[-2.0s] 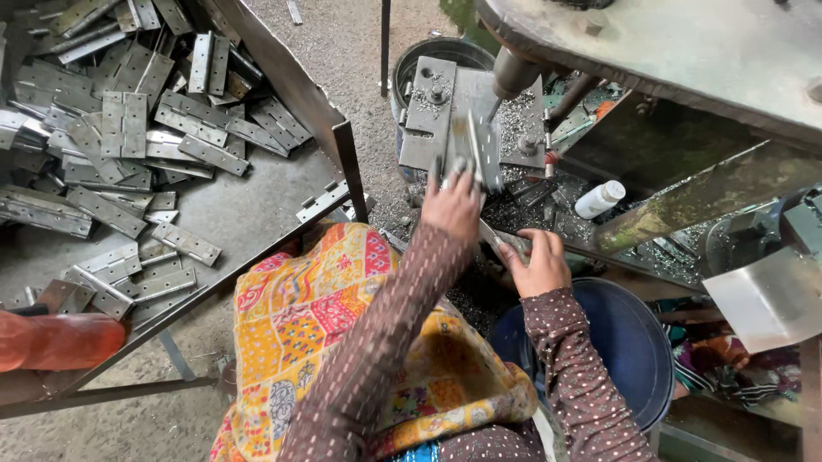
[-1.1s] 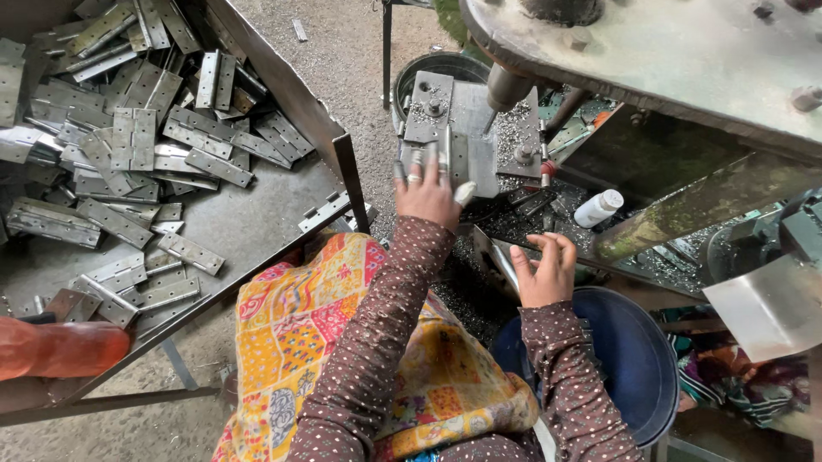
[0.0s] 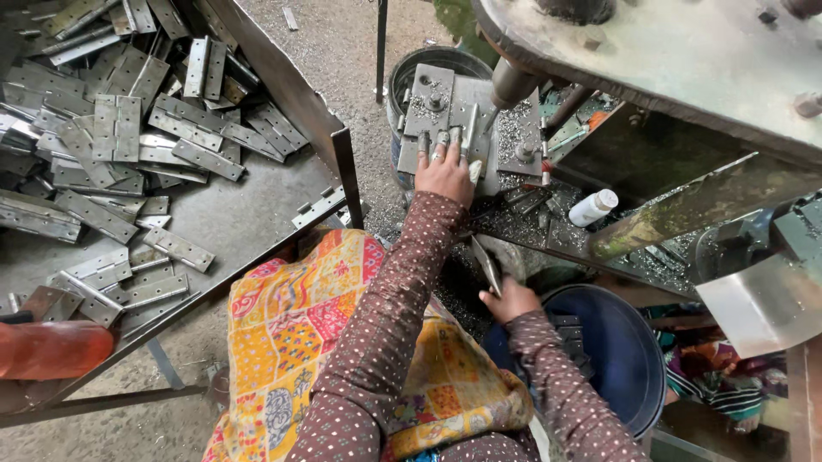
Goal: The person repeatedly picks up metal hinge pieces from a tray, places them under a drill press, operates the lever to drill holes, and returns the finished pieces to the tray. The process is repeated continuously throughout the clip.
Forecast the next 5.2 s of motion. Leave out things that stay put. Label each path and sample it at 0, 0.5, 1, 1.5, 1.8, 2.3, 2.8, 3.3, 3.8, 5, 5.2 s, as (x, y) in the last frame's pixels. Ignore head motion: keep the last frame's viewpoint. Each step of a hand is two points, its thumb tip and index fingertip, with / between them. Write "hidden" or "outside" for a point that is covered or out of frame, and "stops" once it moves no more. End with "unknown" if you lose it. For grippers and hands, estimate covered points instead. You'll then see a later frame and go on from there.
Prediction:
metal drill press lever: (488, 268) (488, 259) (493, 252) (494, 259) (486, 271) (506, 256) (504, 247) (506, 247) (501, 253) (497, 254) (493, 269)
steel hinge: (469, 136) (468, 132) (472, 124) (475, 119) (476, 102) (481, 94) (481, 94) (481, 94) (481, 94) (481, 94) hidden
steel hinge: (179, 249) (179, 249) (179, 249) (179, 249) (179, 249) (160, 257) (158, 235) (177, 243) (367, 155) (477, 144) (476, 139)
left hand: (469, 165)/(459, 156) (463, 169)/(459, 158) (469, 172)/(466, 158) (468, 164)/(466, 157) (468, 148)/(469, 141) (222, 212)/(188, 221) (199, 248)/(169, 245) (190, 261)/(161, 259) (354, 163)/(344, 143) (467, 177)/(463, 166) (469, 166)/(465, 153)
right hand: (481, 289)/(502, 285) (479, 284)/(504, 272) (485, 281)/(512, 271) (486, 281)/(513, 273) (477, 289)/(498, 285) (499, 279)/(526, 276) (496, 274)/(517, 275) (497, 274)/(519, 273) (493, 274)/(520, 268) (491, 281)/(516, 277) (486, 290)/(510, 288)

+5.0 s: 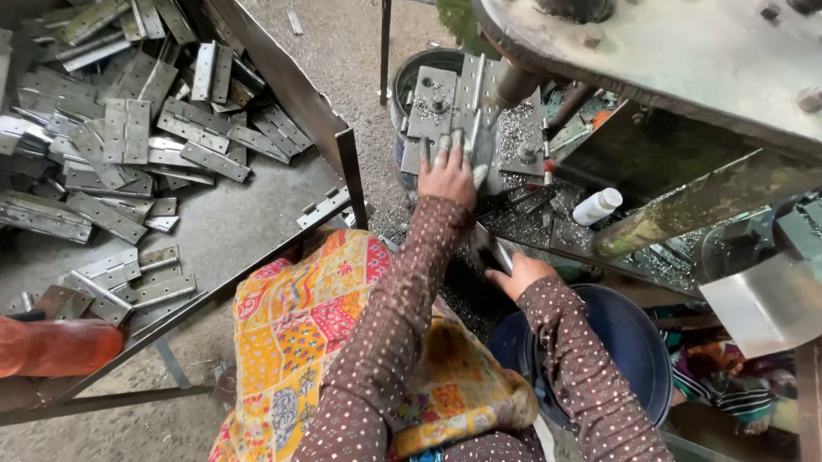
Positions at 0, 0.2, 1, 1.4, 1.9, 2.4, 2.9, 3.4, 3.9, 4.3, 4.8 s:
metal drill press lever: (497, 253) (493, 267) (492, 267) (487, 272) (486, 273) (501, 250) (503, 259) (506, 261) (491, 267) (493, 251) (495, 261)
steel hinge: (473, 141) (472, 136) (476, 137) (476, 120) (475, 100) (475, 163) (474, 153) (477, 167) (474, 156) stops
left hand: (465, 175)/(461, 164) (468, 164)/(463, 152) (468, 175)/(464, 156) (474, 164)/(470, 149) (470, 149)/(471, 149) (471, 220)/(480, 188) (499, 162)/(494, 158) (488, 195)/(468, 181) (470, 176)/(465, 161) (467, 179)/(460, 166) (466, 180)/(462, 168)
right hand: (491, 280)/(517, 275) (486, 288)/(511, 287) (485, 290)/(509, 277) (482, 293)/(504, 277) (481, 292)/(503, 280) (500, 256)/(520, 248) (516, 246)/(535, 236) (510, 251)/(527, 244) (481, 288)/(511, 263) (485, 280)/(510, 271) (486, 281)/(509, 268)

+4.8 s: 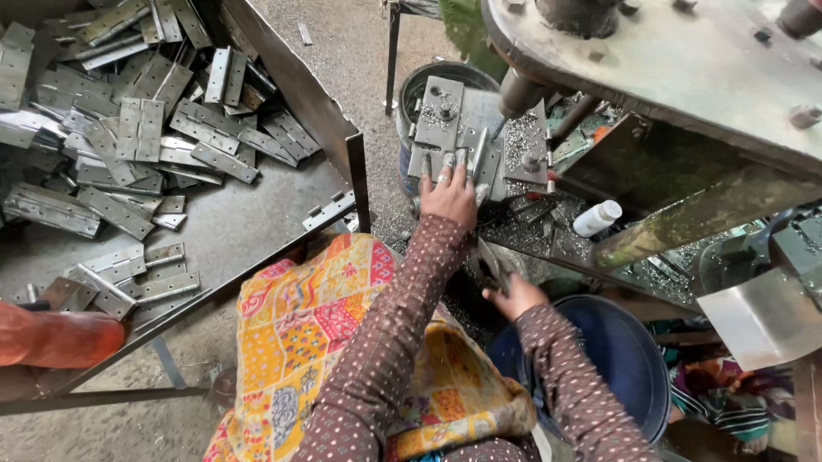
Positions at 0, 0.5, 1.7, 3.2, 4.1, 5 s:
metal drill press lever: (495, 267) (491, 264) (492, 274) (520, 253) (513, 249) (498, 258)
steel hinge: (478, 158) (475, 142) (482, 132) (484, 104) stops
steel hinge: (266, 145) (266, 145) (266, 145) (278, 151) (287, 190) (480, 170)
left hand: (469, 186)/(465, 175) (471, 177)/(465, 171) (477, 184)/(475, 178) (275, 147)/(281, 136) (280, 201)/(284, 191) (476, 201)/(464, 181)
right hand: (486, 286)/(508, 274) (485, 289)/(508, 284) (487, 296)/(507, 285) (509, 277)/(527, 280) (504, 274)/(525, 275) (490, 280)/(517, 269)

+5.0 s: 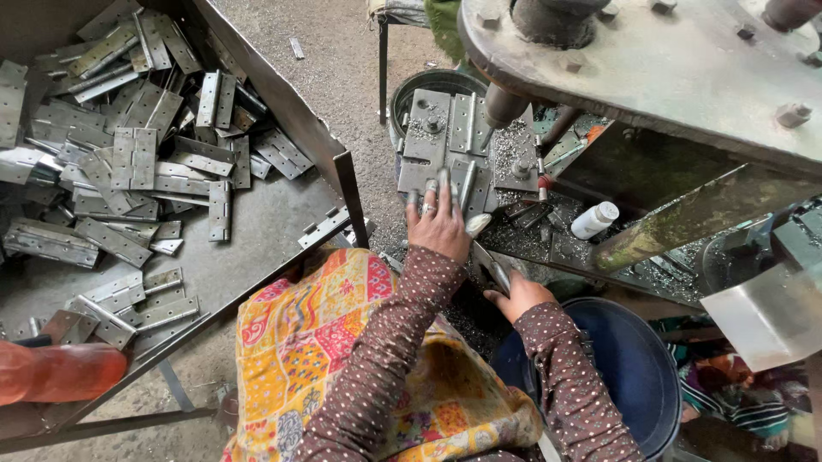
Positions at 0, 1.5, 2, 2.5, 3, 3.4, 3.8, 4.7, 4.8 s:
metal drill press lever: (495, 271) (494, 276) (488, 272) (488, 281) (486, 286) (490, 273) (489, 270) (500, 262) (501, 264)
steel hinge: (467, 187) (467, 162) (463, 153) (466, 151) (468, 137) (464, 126) (459, 123) (476, 179) (482, 194)
left hand: (467, 217)/(454, 198) (463, 194)/(459, 187) (460, 195)/(455, 184) (457, 197)/(453, 186) (470, 182)/(465, 172) (465, 174)/(463, 166) (465, 169)/(460, 166) (472, 234)/(470, 206) (476, 232)/(475, 210)
right hand: (487, 294)/(514, 281) (488, 302)/(513, 290) (483, 300)/(509, 289) (481, 313)/(501, 301) (481, 307)/(503, 294) (487, 300)/(512, 288) (485, 295)/(511, 286) (504, 263)/(523, 256) (509, 260)/(527, 253)

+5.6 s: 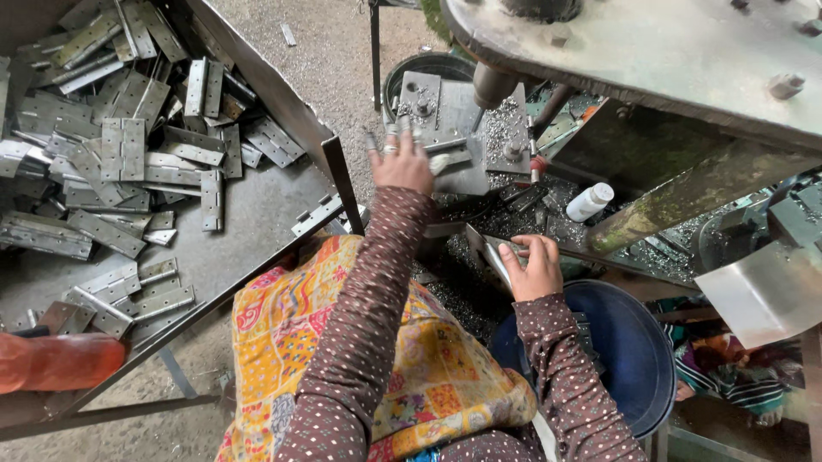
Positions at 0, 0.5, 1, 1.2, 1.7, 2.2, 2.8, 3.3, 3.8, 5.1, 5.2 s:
metal drill press lever: (496, 258) (486, 259) (487, 262) (486, 265) (484, 257) (488, 259) (488, 261) (487, 272) (501, 252) (493, 261) (492, 260)
steel hinge: (443, 151) (455, 158) (458, 158) (459, 143) (456, 140) (460, 139) (462, 123) (465, 109) stops
steel hinge: (212, 200) (212, 200) (212, 200) (212, 200) (212, 200) (212, 200) (212, 200) (212, 200) (198, 193) (435, 173) (428, 163)
left hand: (436, 161)/(418, 142) (455, 188)/(446, 171) (453, 183)/(445, 171) (453, 168)/(449, 159) (448, 172)/(444, 163) (453, 177)/(449, 167) (458, 176)/(455, 162) (430, 161)/(433, 146) (221, 210)/(194, 197) (424, 184)/(427, 163) (432, 202)/(420, 168)
right hand: (502, 251)/(516, 247) (492, 264)/(509, 256) (480, 287)/(505, 272) (481, 288)/(503, 281) (477, 284)/(502, 275) (480, 286)/(507, 270) (484, 288)/(509, 277) (479, 293)/(507, 295) (493, 279)/(514, 280) (489, 284)/(513, 277) (486, 283)/(512, 276)

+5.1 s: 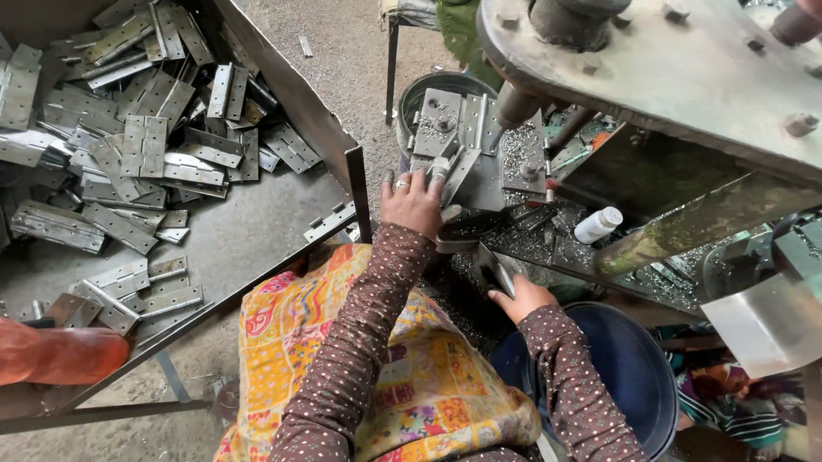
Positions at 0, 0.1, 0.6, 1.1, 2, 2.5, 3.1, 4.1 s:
metal drill press lever: (497, 271) (497, 269) (496, 269) (499, 270) (487, 285) (490, 277) (488, 286) (490, 288)
steel hinge: (450, 177) (443, 168) (444, 167) (467, 189) (471, 174) (471, 152) (473, 155) (481, 141)
left hand: (435, 189)/(440, 169) (442, 208)/(432, 174) (444, 194)/(433, 178) (478, 229)/(462, 196) (464, 209)/(461, 192) (468, 193)/(465, 184) (463, 199)/(460, 185) (476, 184)/(473, 175)
right hand: (492, 293)/(517, 287) (490, 292)/(515, 287) (488, 290)/(516, 286) (491, 294)/(520, 285) (483, 309)/(504, 296) (483, 305)/(507, 304) (481, 311)/(502, 298) (486, 308)/(508, 291)

